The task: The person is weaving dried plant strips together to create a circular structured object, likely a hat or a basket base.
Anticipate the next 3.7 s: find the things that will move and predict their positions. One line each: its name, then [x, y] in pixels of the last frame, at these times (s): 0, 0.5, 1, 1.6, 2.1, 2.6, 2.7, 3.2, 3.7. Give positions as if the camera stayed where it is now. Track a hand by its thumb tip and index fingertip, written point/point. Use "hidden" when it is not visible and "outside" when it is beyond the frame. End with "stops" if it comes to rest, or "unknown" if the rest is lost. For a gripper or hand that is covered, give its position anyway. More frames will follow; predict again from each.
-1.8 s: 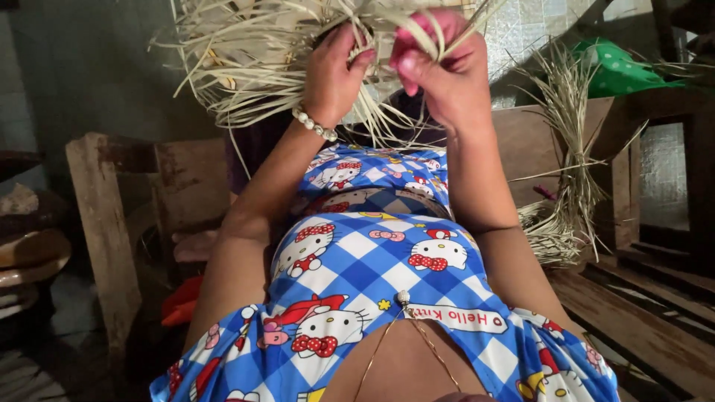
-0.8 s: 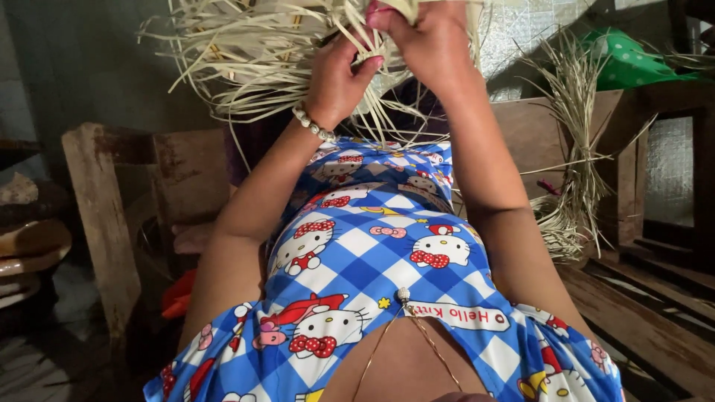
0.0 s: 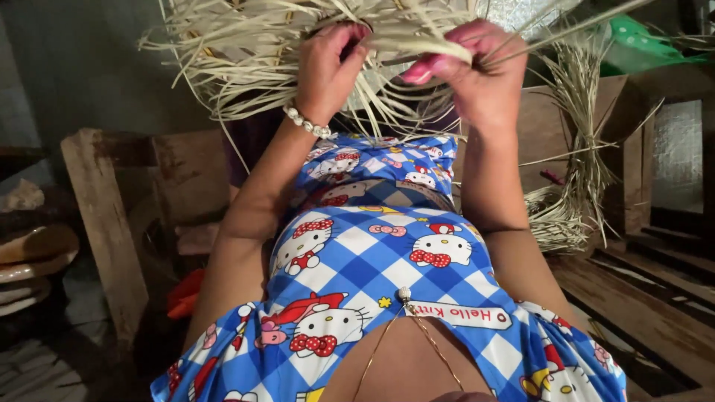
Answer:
left hand: [368, 42]/[367, 39] [354, 40]/[354, 29] [360, 30]/[356, 20] [358, 32]/[351, 17] [374, 48]/[370, 10] [382, 66]/[366, 63] [384, 63]/[376, 37] [371, 42]/[373, 36] [360, 37]/[361, 29]
right hand: [434, 63]/[437, 51] [373, 64]/[373, 58] [360, 50]/[363, 17] [351, 28]/[361, 16] [379, 11]/[375, 7] [374, 6]/[374, 7] [377, 41]/[389, 42] [398, 71]/[403, 64] [390, 58]/[387, 59]

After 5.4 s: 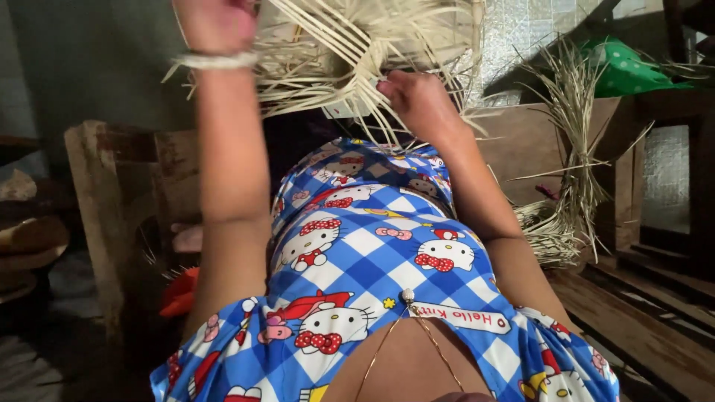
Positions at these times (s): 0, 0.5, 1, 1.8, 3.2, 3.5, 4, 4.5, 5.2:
partly woven straw piece with loose strips: [349, 61] [348, 54] [359, 34] [395, 39] [398, 33] [397, 38] [389, 41] [381, 43] [362, 44]

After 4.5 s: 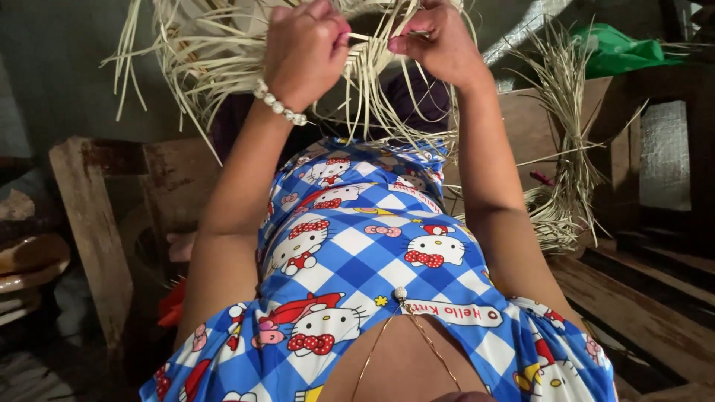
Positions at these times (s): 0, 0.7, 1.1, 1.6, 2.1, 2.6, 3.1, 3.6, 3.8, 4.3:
partly woven straw piece with loose strips: [357, 38] [339, 40] [346, 41] [356, 42] [352, 36] [355, 39] [353, 33] [347, 37] [347, 40] [346, 32]
left hand: [341, 33]/[343, 37] outside [359, 51]/[356, 39] [367, 48]/[362, 55] [373, 38]/[367, 38] [380, 32]/[375, 41] [372, 40]/[367, 42] [367, 45]/[362, 46] [344, 41]/[334, 31] [330, 30]/[329, 45]
right hand: [383, 45]/[397, 53] [364, 49]/[388, 49] [362, 42]/[359, 36] unknown

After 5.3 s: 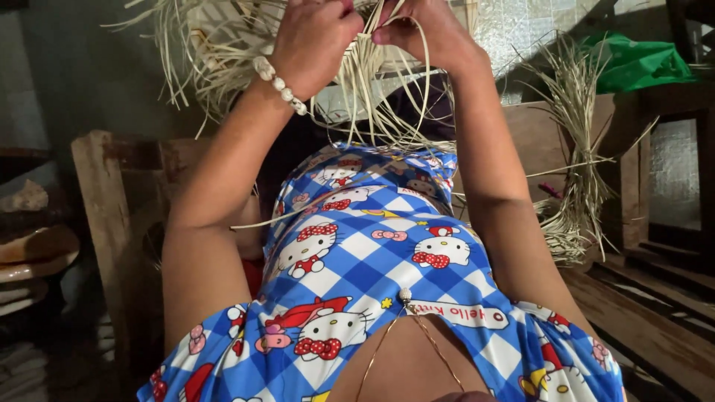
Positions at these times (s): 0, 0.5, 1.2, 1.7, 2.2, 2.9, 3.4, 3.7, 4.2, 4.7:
partly woven straw piece with loose strips: [353, 40] [357, 45] [356, 46] [357, 50] [355, 56] [358, 59] [358, 59] [364, 57] [366, 56] [366, 52]
left hand: [342, 35]/[350, 28] [369, 45]/[359, 39] [363, 45]/[357, 39] [366, 50]/[357, 54] [369, 61]/[352, 74] [375, 65]/[371, 68] [374, 72]/[380, 59] [364, 73]/[361, 77] [371, 69]/[375, 64] [374, 63]/[370, 64]

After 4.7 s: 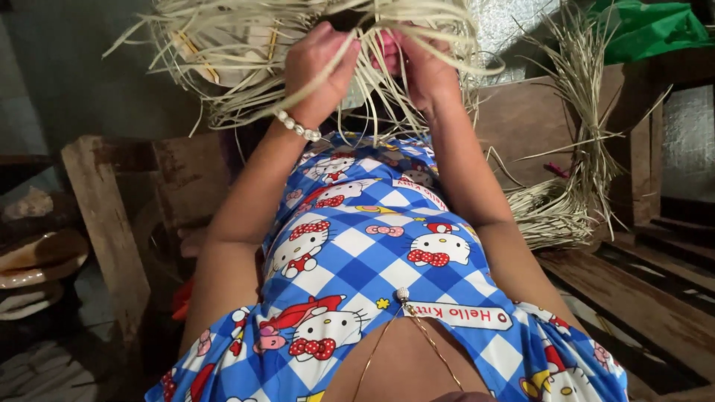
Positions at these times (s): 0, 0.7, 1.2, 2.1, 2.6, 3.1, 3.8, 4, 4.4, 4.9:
partly woven straw piece with loose strips: [351, 31] [346, 31] [346, 29] [348, 36] [345, 37] [342, 41] [341, 43] stops
left hand: [359, 43]/[356, 44] [354, 43]/[353, 41] [359, 45]/[357, 45] [360, 58]/[345, 69] [359, 64]/[354, 62] [356, 68]/[353, 67] [355, 70]/[351, 70] [352, 70]/[349, 74] [349, 73]/[347, 72] [342, 73]/[341, 74]
right hand: [391, 29]/[381, 33] [368, 51]/[375, 62] [371, 49]/[375, 53] [381, 34]/[382, 40] [374, 44]/[378, 61] [375, 53]/[382, 53] [374, 52]/[373, 45] [374, 53]/[374, 51] [374, 56]/[372, 56] [373, 67]/[374, 54]

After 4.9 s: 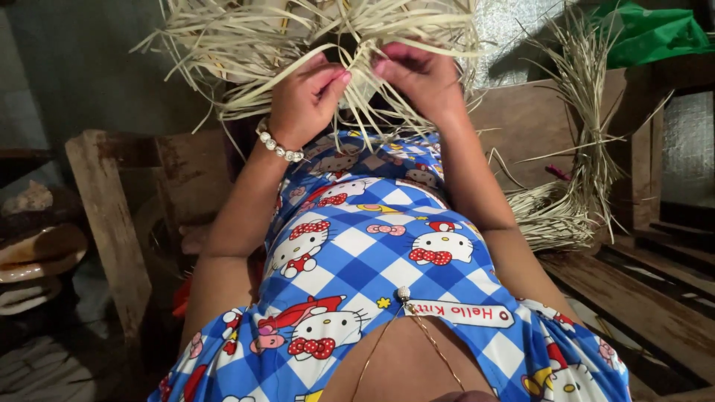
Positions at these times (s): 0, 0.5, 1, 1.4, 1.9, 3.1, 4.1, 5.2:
left hand: [347, 74]/[345, 76] [346, 75]/[335, 95] [346, 76]/[346, 68] [346, 71]/[340, 61] [339, 76]/[344, 67] [350, 77]/[346, 68] [349, 81]/[349, 76] [348, 75]/[353, 75]
right hand: [377, 69]/[379, 56] [376, 58]/[373, 60] [366, 52]/[371, 74] [367, 56]/[370, 58] [371, 52]/[372, 54] [370, 63]/[367, 66] [385, 61]/[380, 58] [364, 97]/[350, 83]

